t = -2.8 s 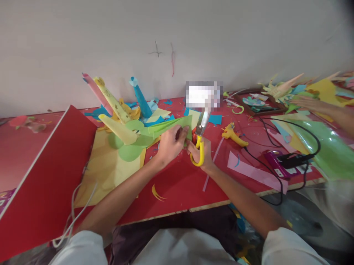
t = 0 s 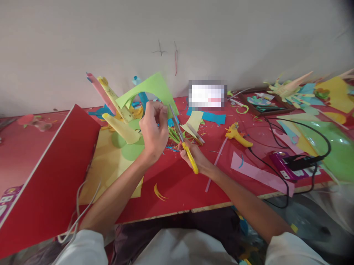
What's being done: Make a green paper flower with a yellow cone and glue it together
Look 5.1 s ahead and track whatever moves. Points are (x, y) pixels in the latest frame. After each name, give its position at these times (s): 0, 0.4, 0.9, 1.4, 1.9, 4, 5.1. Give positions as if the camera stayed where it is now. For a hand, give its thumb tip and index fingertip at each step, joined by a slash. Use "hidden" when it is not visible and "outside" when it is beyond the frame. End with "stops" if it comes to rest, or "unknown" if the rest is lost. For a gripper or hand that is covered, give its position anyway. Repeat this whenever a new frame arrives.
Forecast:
scissors with yellow and red handles: (184, 144) (184, 144) (185, 143) (185, 142) (186, 141) (189, 139) (202, 127)
green paper sheet with round cutout: (152, 88) (153, 88) (155, 89) (159, 91) (157, 91) (164, 105) (157, 127)
left hand: (165, 106)/(164, 114) (168, 107)/(167, 113) (167, 106)/(166, 114) (171, 108)/(170, 116) (172, 112)/(171, 119) (179, 118)/(176, 125) (177, 143)/(180, 139)

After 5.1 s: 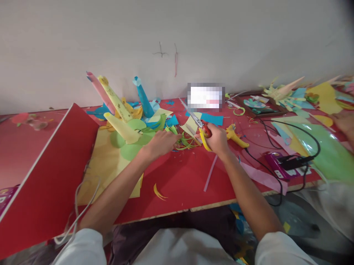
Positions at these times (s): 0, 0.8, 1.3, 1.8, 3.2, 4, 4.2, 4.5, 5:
scissors with yellow and red handles: (200, 127) (205, 122) (201, 122) stops
green paper sheet with round cutout: (156, 127) (160, 128) (162, 130) (162, 130) (180, 137) (186, 128) (188, 126) (183, 127) (184, 134)
left hand: (176, 143)/(179, 139) (166, 135)/(163, 125) (168, 136)/(165, 131) (168, 136)/(165, 132) (179, 144)/(176, 146) (177, 145)/(170, 137) (171, 149)/(170, 146) (153, 131)/(156, 122) (177, 143)/(176, 137)
right hand: (194, 131)/(203, 134) (205, 123)/(211, 133) (198, 130)/(209, 147) (199, 130)/(209, 144) (183, 137)/(194, 143) (199, 123)/(200, 129) (202, 121)/(203, 127) (202, 122)/(202, 127) (195, 130)/(195, 134)

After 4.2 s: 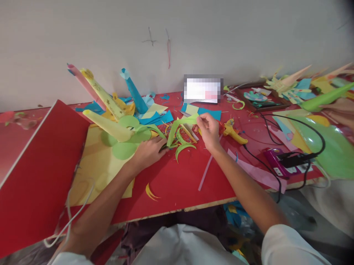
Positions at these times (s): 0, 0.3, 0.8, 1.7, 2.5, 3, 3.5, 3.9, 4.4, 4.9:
green paper sheet with round cutout: (181, 123) (176, 125) (177, 132) (178, 132) (177, 137) (179, 133) (180, 140) (179, 137) (176, 138) (161, 116)
left hand: (166, 147)/(165, 144) (145, 130)/(148, 120) (170, 142)/(170, 135) (171, 142)/(169, 139) (152, 129)/(147, 120) (158, 139)/(171, 129) (168, 145)/(177, 136) (167, 140)/(166, 141) (158, 135)/(156, 138) (158, 135)/(157, 137)
right hand: (197, 118)/(198, 124) (196, 119)/(197, 124) (188, 128)/(189, 132) (192, 122)/(194, 126) (191, 122)/(195, 122) (189, 127)/(188, 122) (188, 125)/(190, 119) (179, 139)/(181, 133) (182, 142)/(179, 143) (170, 123)/(167, 121)

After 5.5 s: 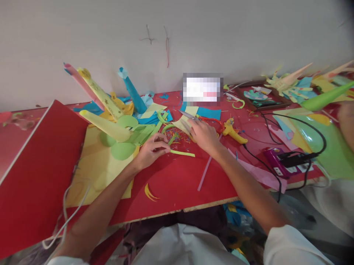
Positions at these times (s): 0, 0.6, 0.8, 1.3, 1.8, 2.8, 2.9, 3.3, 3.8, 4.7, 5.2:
yellow hot glue gun: (232, 131) (230, 130) (231, 129) (231, 120) (210, 120) (201, 134) (200, 134) (200, 134) (200, 134) (208, 129) (219, 122)
green paper strip: (182, 153) (183, 156) (186, 158) (181, 147) (171, 139) (178, 145) (178, 145) (177, 146) (178, 146) (180, 143) (176, 142)
left hand: (170, 150)/(170, 152) (172, 154)/(171, 155) (174, 157)/(170, 158) (170, 150)/(167, 156) (162, 143)/(158, 148) (171, 144)/(163, 151) (170, 143)/(163, 151) (170, 144)/(163, 151) (169, 145)/(166, 150) (166, 148)/(167, 149) (170, 149)/(170, 152)
right hand: (193, 129)/(188, 122) (231, 134)/(230, 129) (235, 137)/(230, 129) (235, 127)/(231, 118) (200, 124)/(207, 121) (199, 139)/(197, 130) (199, 139)/(197, 130) (200, 138)/(196, 131) (200, 137)/(195, 131) (204, 135)/(208, 133) (212, 125)/(219, 129)

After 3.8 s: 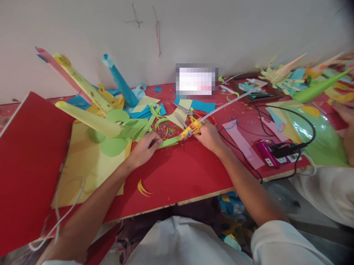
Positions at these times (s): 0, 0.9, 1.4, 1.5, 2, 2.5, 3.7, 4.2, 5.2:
yellow hot glue gun: (193, 128) (201, 122) (212, 114) (211, 117) (208, 119) stops
green paper strip: (170, 141) (173, 137) (169, 136) (171, 137) (176, 144) (167, 132) (167, 133) (161, 130) (168, 134)
right hand: (194, 131)/(189, 125) (198, 129)/(202, 126) (206, 119)/(213, 122) (205, 120)/(214, 123) (212, 111)/(204, 121) (188, 112)/(159, 127) (168, 128)/(174, 132) (192, 114)/(188, 133) (169, 128)/(175, 133)

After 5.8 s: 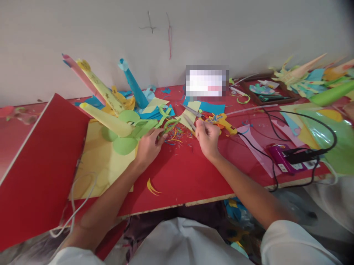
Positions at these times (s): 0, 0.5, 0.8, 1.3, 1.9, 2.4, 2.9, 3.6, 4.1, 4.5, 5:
yellow hot glue gun: (222, 121) (222, 121) (222, 121) (222, 121) (222, 121) (218, 121) (212, 123) (205, 126) (206, 126) (212, 123) (216, 123)
long green paper strip: hidden (152, 123) (171, 131) (179, 132) (182, 141) (185, 141) (182, 144) stops
left hand: (165, 134)/(165, 133) (146, 128)/(149, 126) (165, 140)/(171, 138) (163, 134)/(157, 126) (176, 148)/(175, 151) (169, 147)/(175, 150) (168, 147)/(171, 149) (167, 148)/(171, 148) (167, 148)/(172, 149) (171, 145)/(174, 148) (174, 144)/(179, 144)
right hand: (200, 120)/(200, 138) (191, 124)/(193, 142) (179, 133)/(174, 138) (189, 120)/(187, 128) (191, 121)/(188, 127) (216, 127)/(222, 124) (209, 129)/(217, 123) (210, 130)/(209, 126) (210, 130)/(209, 128) (210, 129)/(214, 124) (216, 125)/(219, 126)

